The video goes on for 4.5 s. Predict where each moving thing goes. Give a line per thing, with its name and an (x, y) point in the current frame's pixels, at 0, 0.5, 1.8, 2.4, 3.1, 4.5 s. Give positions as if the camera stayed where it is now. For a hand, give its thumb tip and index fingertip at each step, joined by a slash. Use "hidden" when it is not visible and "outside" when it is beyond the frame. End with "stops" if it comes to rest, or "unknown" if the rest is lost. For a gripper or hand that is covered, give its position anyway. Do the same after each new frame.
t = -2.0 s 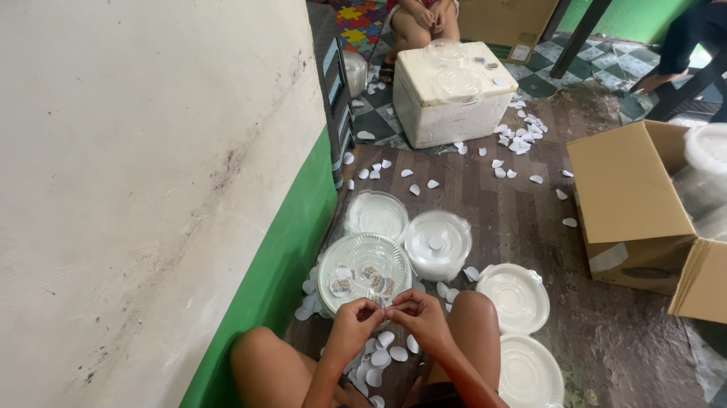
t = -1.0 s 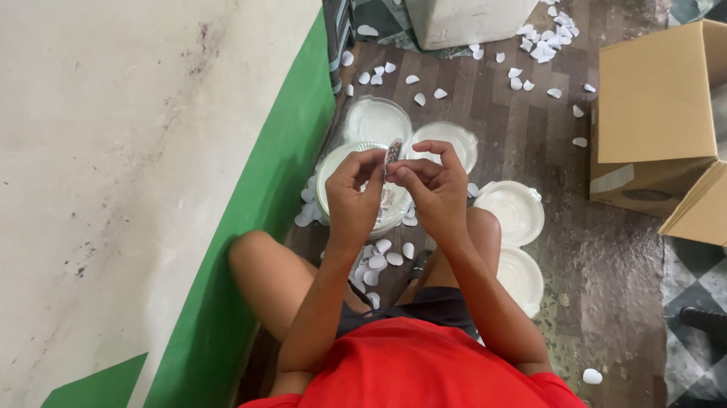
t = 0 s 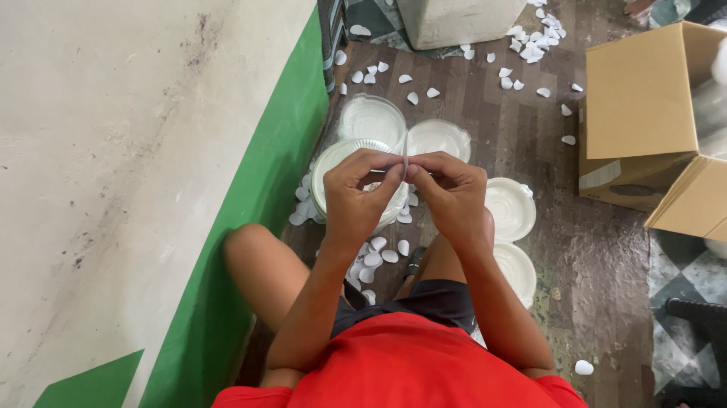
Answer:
round printed sticker: (406, 159) (407, 163) (412, 169) (416, 171) (411, 173) (406, 177)
left hand: (403, 165)/(404, 158) (403, 169)/(404, 161) (411, 182)/(411, 176) (414, 183)/(417, 181) (411, 189)/(412, 183) (408, 184)/(409, 176)
right hand: (408, 167)/(406, 161) (409, 170)/(406, 171) (411, 188)/(413, 185) (415, 188)/(416, 186) (410, 190)/(412, 191) (410, 186)/(410, 188)

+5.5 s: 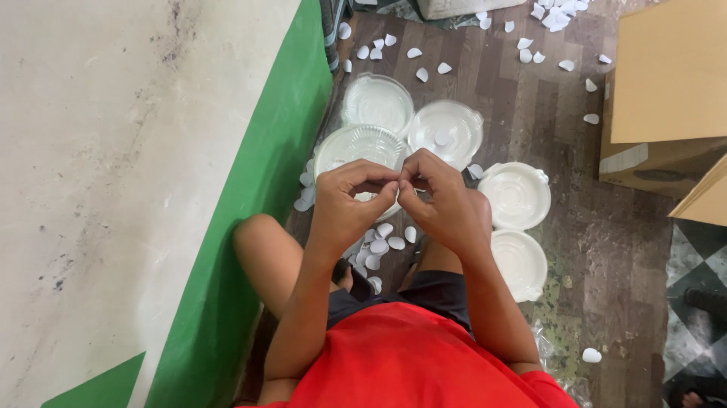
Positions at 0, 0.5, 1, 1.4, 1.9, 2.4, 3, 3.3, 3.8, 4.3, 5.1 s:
round printed sticker: (400, 177) (400, 181) (407, 183) (406, 188) (402, 182) (402, 177) (414, 166) (419, 155) (404, 178) (383, 153) (393, 191)
white sticker backing paper: hidden hidden hidden hidden hidden hidden (382, 167) (326, 152) hidden hidden hidden
left hand: (398, 184)/(402, 177) (397, 183)/(401, 178) (407, 188)/(407, 181) (404, 186)/(403, 187) (402, 182)/(397, 188) (398, 184)/(394, 188) (364, 175)/(365, 177) (313, 169)/(311, 165) (393, 171)/(394, 167) (369, 157)/(370, 156) (386, 185)/(385, 183)
right hand: (402, 183)/(404, 186) (403, 185)/(406, 187) (412, 188)/(412, 192) (411, 189)/(411, 193) (407, 186)/(407, 188) (408, 182)/(402, 178) (435, 171)/(432, 176) (442, 163)/(438, 169) (416, 180)/(410, 189) (406, 170)/(397, 164) (398, 202)/(402, 197)

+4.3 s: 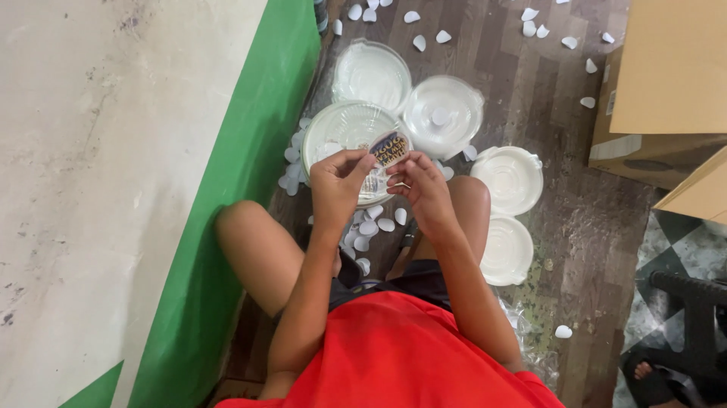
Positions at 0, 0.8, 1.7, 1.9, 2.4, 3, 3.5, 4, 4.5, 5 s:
round printed sticker: (390, 148) (394, 186) (372, 153) (371, 148) (370, 146) (370, 147) (371, 150) (371, 151) (369, 155) (372, 157)
left hand: (374, 154)/(374, 153) (387, 179)/(386, 177) (359, 154)/(356, 157) (358, 148)/(354, 153) (356, 153)/(355, 157) (357, 154)/(356, 159) (360, 157)/(356, 159) (379, 179)/(361, 150) (358, 196)/(322, 168) (347, 170)/(321, 169)
right hand: (411, 165)/(400, 158) (397, 195)/(401, 189) (379, 151)/(379, 149) (381, 145)/(378, 144) (378, 143)/(387, 124) (377, 140)/(377, 139) (377, 142)/(382, 136) (384, 149)/(384, 144) (394, 214)/(400, 195) (404, 169)/(427, 164)

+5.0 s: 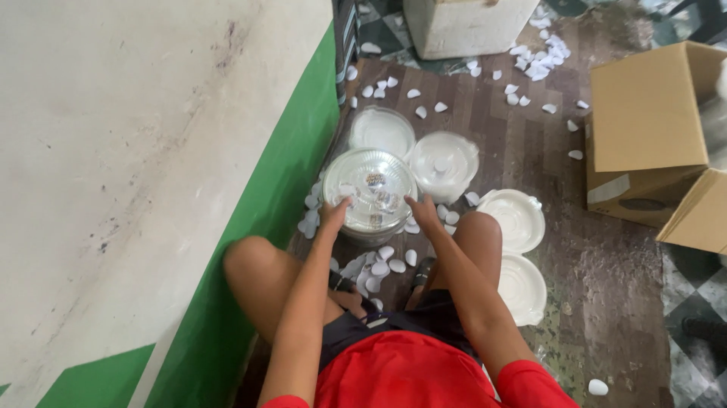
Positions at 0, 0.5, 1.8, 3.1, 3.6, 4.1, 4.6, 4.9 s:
round printed sticker: (375, 180) (378, 174) (357, 177) hidden hidden hidden hidden hidden
clear round clamshell container: (369, 189) (371, 185) (362, 183) (397, 120) (407, 120) (410, 136) stops
left hand: (354, 195)/(332, 199) (357, 193)/(335, 195) (342, 211)/(318, 215) (394, 134)/(402, 137) (374, 207)/(371, 200) (360, 246)/(357, 236) (363, 244)/(366, 238) (395, 245)/(400, 244)
right hand: (403, 192)/(424, 192) (401, 196)/(414, 196) (385, 205)/(404, 187) (451, 149)/(463, 126) (456, 147)/(462, 134) (463, 155)/(469, 150) (466, 150)/(491, 149) (487, 137)/(507, 118)

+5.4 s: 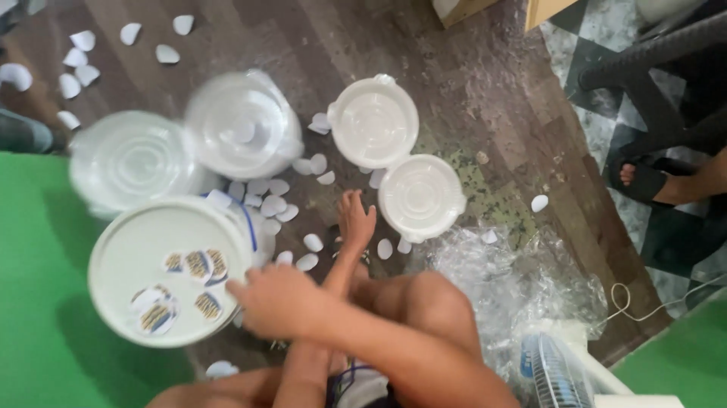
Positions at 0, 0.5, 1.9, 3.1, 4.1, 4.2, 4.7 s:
clear round clamshell container: (398, 160) (394, 153) (399, 155) (413, 172) (183, 224) (84, 265) outside
left hand: (371, 206)/(360, 193) (334, 136)/(324, 120) (343, 129)/(338, 128) (363, 167)/(385, 147) outside outside outside
right hand: (248, 310)/(237, 289) (218, 272)/(205, 259) (229, 237)/(233, 213) (176, 290)/(174, 254) (318, 198)/(394, 158) (301, 208)/(350, 127) (193, 222)/(211, 226)

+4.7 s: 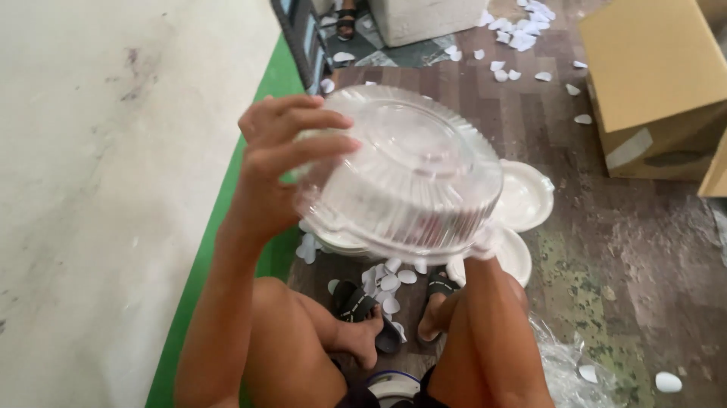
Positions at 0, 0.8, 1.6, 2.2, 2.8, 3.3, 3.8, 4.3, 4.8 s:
clear round clamshell container: (400, 176) (331, 172) (343, 151) (340, 150) (376, 130) (380, 132) (364, 152) (365, 201) (334, 200)
round printed sticker: (331, 216) (331, 216) (331, 216) (331, 216) (331, 216) (331, 216) (327, 215) (286, 182) (305, 170)
left hand: (342, 156)/(352, 148) (289, 187)/(289, 176) (271, 262)/(276, 251) (249, 336)/(244, 324) (314, 213)/(321, 202) (328, 229)/(326, 215) (322, 231)/(324, 218) (304, 184)/(301, 190) (316, 176)/(318, 163)
right hand: (445, 148)/(444, 161) (385, 142)/(370, 145) (402, 147)/(395, 136) (394, 141)/(394, 128) (412, 132)/(430, 123) (414, 136)/(433, 124) (393, 154)/(414, 132) (387, 177)/(404, 174) (356, 174)/(359, 166)

